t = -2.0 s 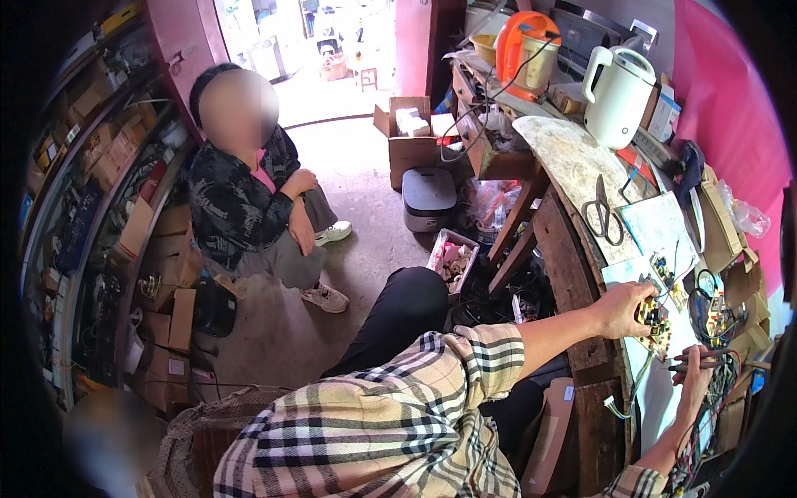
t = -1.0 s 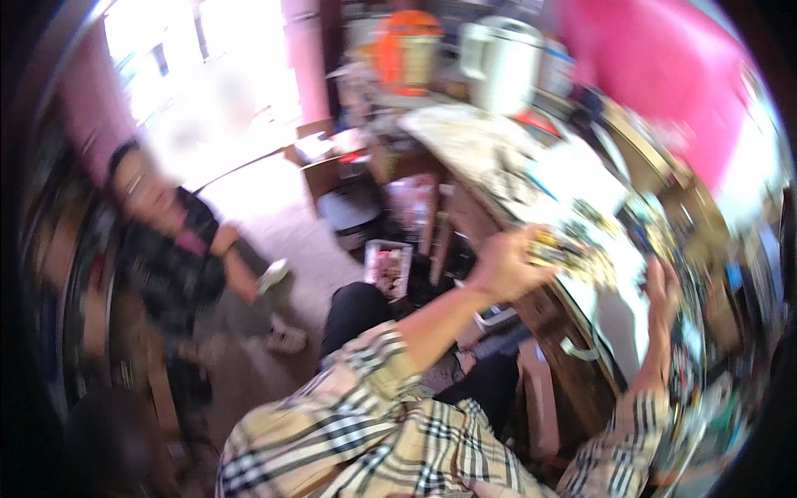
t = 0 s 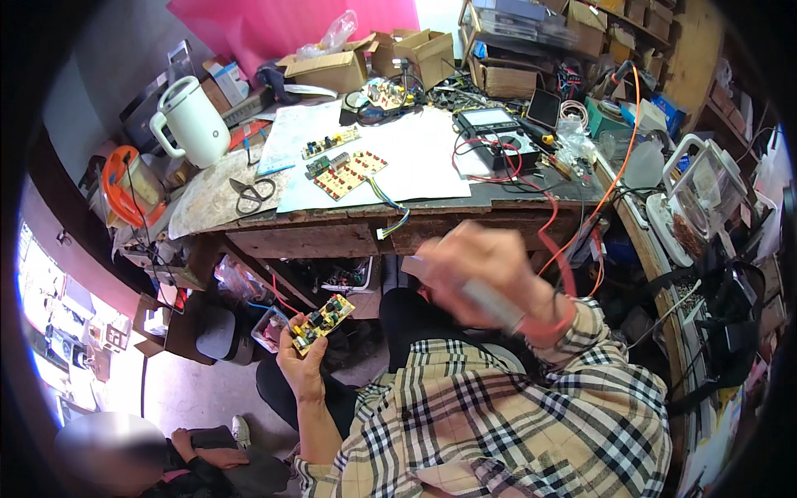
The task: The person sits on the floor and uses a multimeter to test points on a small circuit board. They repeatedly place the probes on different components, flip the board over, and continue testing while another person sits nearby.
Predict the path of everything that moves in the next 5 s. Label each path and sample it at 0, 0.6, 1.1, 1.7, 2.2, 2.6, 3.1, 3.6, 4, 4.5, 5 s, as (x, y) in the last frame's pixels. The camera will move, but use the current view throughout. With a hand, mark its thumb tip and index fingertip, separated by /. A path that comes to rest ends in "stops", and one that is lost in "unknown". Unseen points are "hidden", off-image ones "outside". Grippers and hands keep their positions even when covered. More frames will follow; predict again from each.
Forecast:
yellow circuit board with red and blue wires: (320, 324) (307, 356) (318, 350) (314, 355) (305, 361) (309, 359) stops
pair of red and black multimeter probes: (479, 296) (403, 330) (572, 236) (375, 307) (359, 305) stops
left hand: (324, 338)/(301, 318) (314, 366)/(291, 351) (321, 364)/(300, 347) (328, 370)/(293, 348) (319, 377)/(285, 356) (319, 374)/(288, 353) (318, 373)/(289, 351) (315, 373)/(288, 352) (325, 377)/(295, 356) stops
right hand: (442, 272)/(437, 264) (379, 336)/(372, 345) (570, 219)/(554, 213) (366, 292)/(360, 303) (350, 292)/(344, 302) (349, 298)/(342, 306) (351, 298)/(344, 309) (353, 297)/(347, 309) (355, 294)/(347, 306) (354, 295)/(348, 309) (352, 300)/(345, 310)

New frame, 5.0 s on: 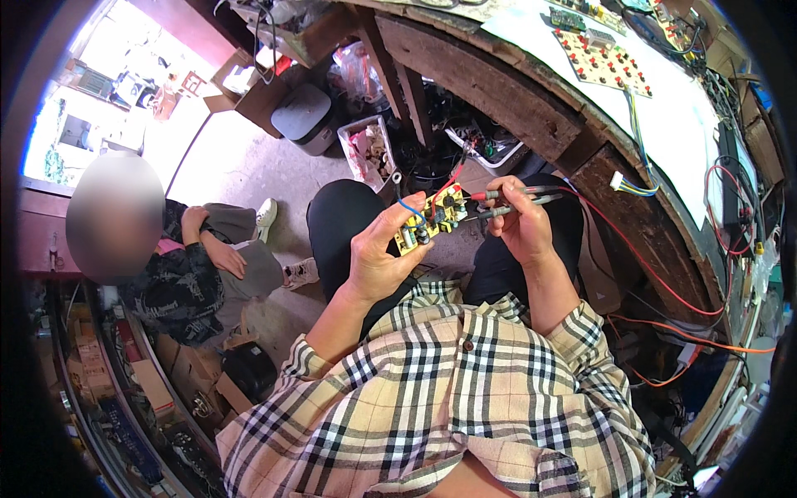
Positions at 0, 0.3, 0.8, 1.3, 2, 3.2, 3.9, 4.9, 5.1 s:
yellow circuit board with red and blue wires: (431, 219) (430, 219) (431, 221) (428, 220) (425, 220) (440, 230) (441, 229) (478, 202) (475, 199)
pair of red and black multimeter probes: (513, 200) (515, 198) (515, 198) (517, 196) (509, 221) (502, 261) (515, 260) (542, 279) (532, 277)
left hand: (427, 243)/(420, 203) (428, 244)/(420, 204) (430, 246)/(421, 207) (428, 248)/(412, 201) (430, 242)/(407, 196) (434, 258)/(423, 207) (441, 253)/(426, 210) (478, 224)/(469, 171) (475, 218)/(469, 172)
right hand: (510, 182)/(494, 187) (517, 180)/(499, 185) (518, 178)/(500, 187) (519, 178)/(501, 183) (501, 203)/(480, 210) (483, 247)/(461, 244) (483, 250)/(465, 249) (513, 258)/(511, 242) (506, 256)/(503, 239)

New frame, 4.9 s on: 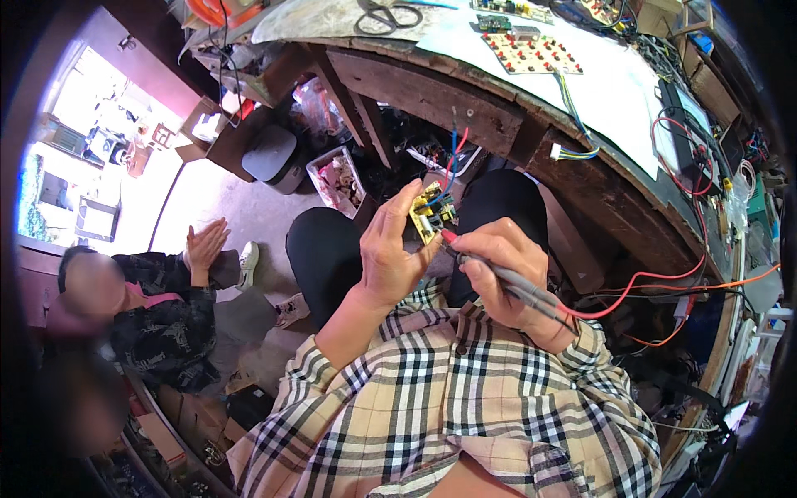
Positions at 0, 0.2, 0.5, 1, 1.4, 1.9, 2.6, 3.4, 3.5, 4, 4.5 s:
pair of red and black multimeter probes: (501, 274) (492, 274) (490, 274) (491, 277) (490, 276) (476, 277) (472, 278) (470, 277) (475, 279) (507, 262) (501, 267)
left hand: (437, 233)/(415, 183) (432, 228)/(414, 184) (430, 229)/(422, 193) (435, 235)/(430, 194) (432, 235)/(436, 196) (422, 237)/(430, 195) (430, 240)/(431, 199) (428, 238)/(426, 198) (431, 238)/(424, 198) stops
right hand: (468, 258)/(461, 243) (461, 258)/(455, 242) (459, 257)/(452, 242) (458, 257)/(453, 242) (459, 253)/(456, 241) (450, 262)/(444, 246) (448, 259)/(447, 248) (443, 261)/(449, 250) (447, 257)/(445, 248) (478, 245)/(469, 233) (468, 249)/(461, 234)

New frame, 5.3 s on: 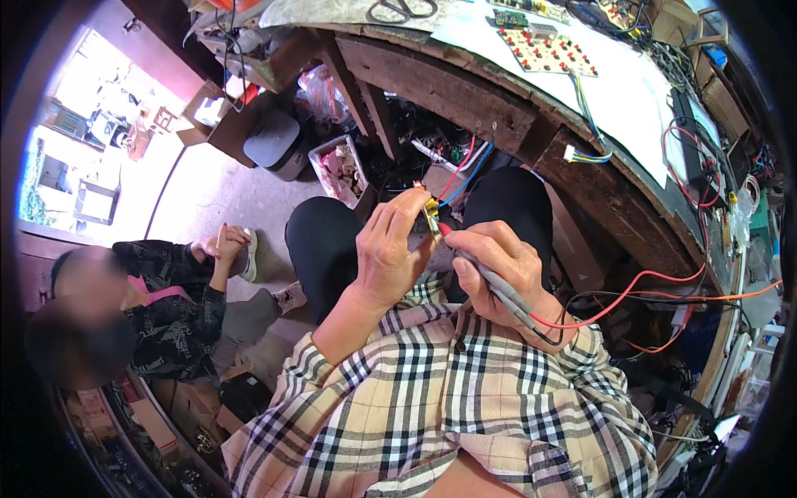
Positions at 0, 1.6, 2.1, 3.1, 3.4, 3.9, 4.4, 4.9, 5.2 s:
yellow circuit board with red and blue wires: (431, 214) (425, 210) (427, 208) (440, 217) (444, 226) (442, 227) (443, 228) (440, 223) (444, 220)
pair of red and black multimeter probes: (491, 276) (492, 281) (498, 270) (512, 250) (510, 252) (509, 245) (509, 247) (519, 241) (592, 157)
left hand: (430, 230)/(425, 194) (428, 226)/(414, 189) (438, 225)/(406, 187) (446, 244)/(420, 191) (444, 255)/(427, 197) (445, 257)/(425, 198) (447, 258)/(427, 199) (443, 244)/(421, 198) (447, 230)/(429, 191)
right hand: (459, 257)/(455, 241) (462, 259)/(455, 239) (468, 255)/(468, 238) (490, 237)/(474, 230) (488, 236)/(472, 234) (490, 233)/(473, 230) (489, 232)/(472, 229) (503, 225)/(488, 223) (581, 123)/(586, 57)

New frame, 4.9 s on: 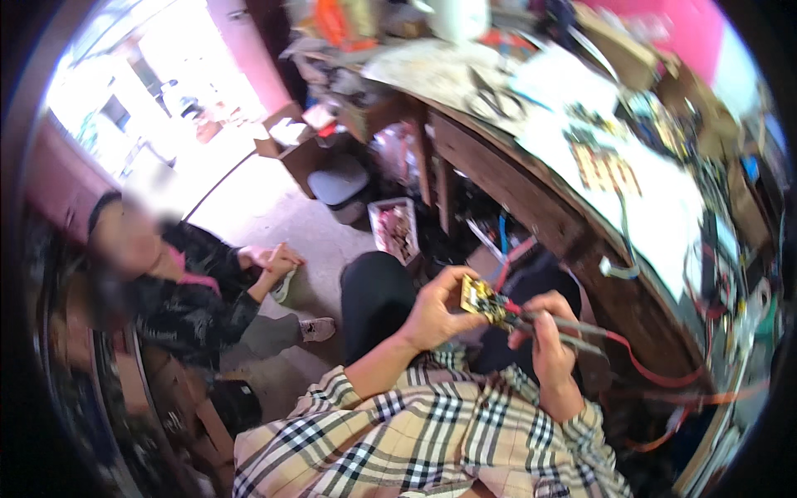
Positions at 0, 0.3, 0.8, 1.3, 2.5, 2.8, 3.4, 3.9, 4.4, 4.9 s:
pair of red and black multimeter probes: (552, 329) (622, 270) (630, 221) (571, 293) (576, 290) (576, 291) (655, 208) (579, 296) (577, 297) (573, 298)
right hand: (542, 314)/(530, 310) (618, 246)/(634, 191) (628, 200)/(620, 188) (563, 270)/(550, 272) (568, 269)/(555, 269) (567, 268)/(553, 269) (656, 212)/(649, 186) (575, 270)/(553, 279) (563, 272)/(549, 285) (562, 274)/(547, 288)

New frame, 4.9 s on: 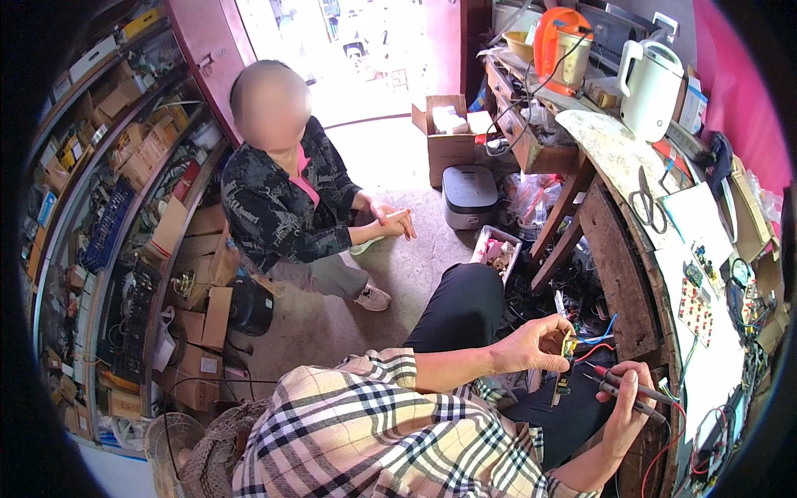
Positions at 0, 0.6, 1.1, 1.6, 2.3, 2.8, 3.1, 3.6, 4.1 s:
yellow circuit board with red and blue wires: (565, 365) (566, 365) (563, 356) (535, 340) (537, 346) (542, 353) stops
pair of red and black multimeter probes: (631, 391) (629, 392) (632, 394) (628, 388) (610, 386) (626, 392) (616, 382) stops
left hand: (567, 370)/(573, 338) (567, 370)/(574, 338) (568, 343)/(579, 332) (543, 300)/(569, 328) (547, 306)/(570, 334) (553, 315)/(572, 346) (555, 321)/(572, 354) stops
right hand: (637, 367)/(616, 374) (634, 368)/(615, 375) (641, 373)/(622, 377) (640, 374)/(623, 368) (618, 372)/(606, 364) (634, 378)/(626, 369) (629, 371)/(617, 366) stops

